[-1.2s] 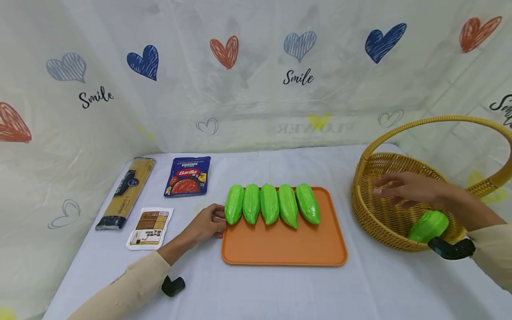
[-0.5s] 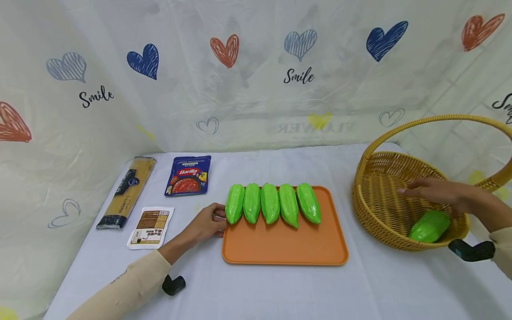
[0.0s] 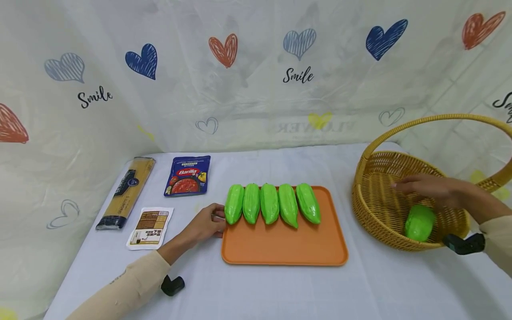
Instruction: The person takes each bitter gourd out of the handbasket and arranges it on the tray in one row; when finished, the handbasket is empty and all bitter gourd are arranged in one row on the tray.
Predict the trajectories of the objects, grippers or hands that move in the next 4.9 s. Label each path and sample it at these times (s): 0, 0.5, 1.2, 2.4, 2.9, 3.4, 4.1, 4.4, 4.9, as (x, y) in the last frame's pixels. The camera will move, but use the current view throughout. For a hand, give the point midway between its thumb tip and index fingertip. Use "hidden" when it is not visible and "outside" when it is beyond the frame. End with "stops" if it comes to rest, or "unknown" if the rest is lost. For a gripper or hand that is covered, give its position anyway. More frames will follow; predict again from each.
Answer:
green bitter gourd: (420, 223) (398, 215) (397, 215) (391, 215) (392, 210) (393, 200) (390, 193) (392, 190) (389, 195)
right hand: (404, 186) (397, 178) (402, 191) (388, 201) (384, 193) (385, 181) (387, 171) (393, 168) (389, 172)

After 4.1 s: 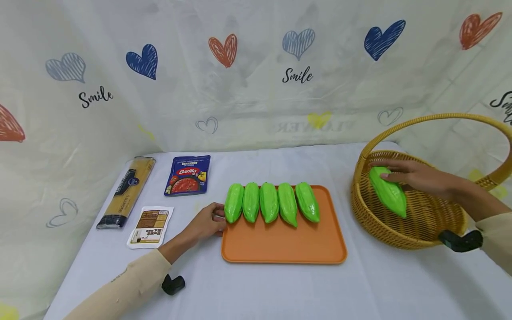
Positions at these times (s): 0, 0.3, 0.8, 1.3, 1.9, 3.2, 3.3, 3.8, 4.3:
green bitter gourd: (388, 191) (390, 188) (386, 194) (377, 204) (347, 208) (331, 208) (330, 208) (325, 211) hidden
right hand: (385, 170) (391, 166) (388, 171) (375, 180) (348, 190) (330, 193) stops

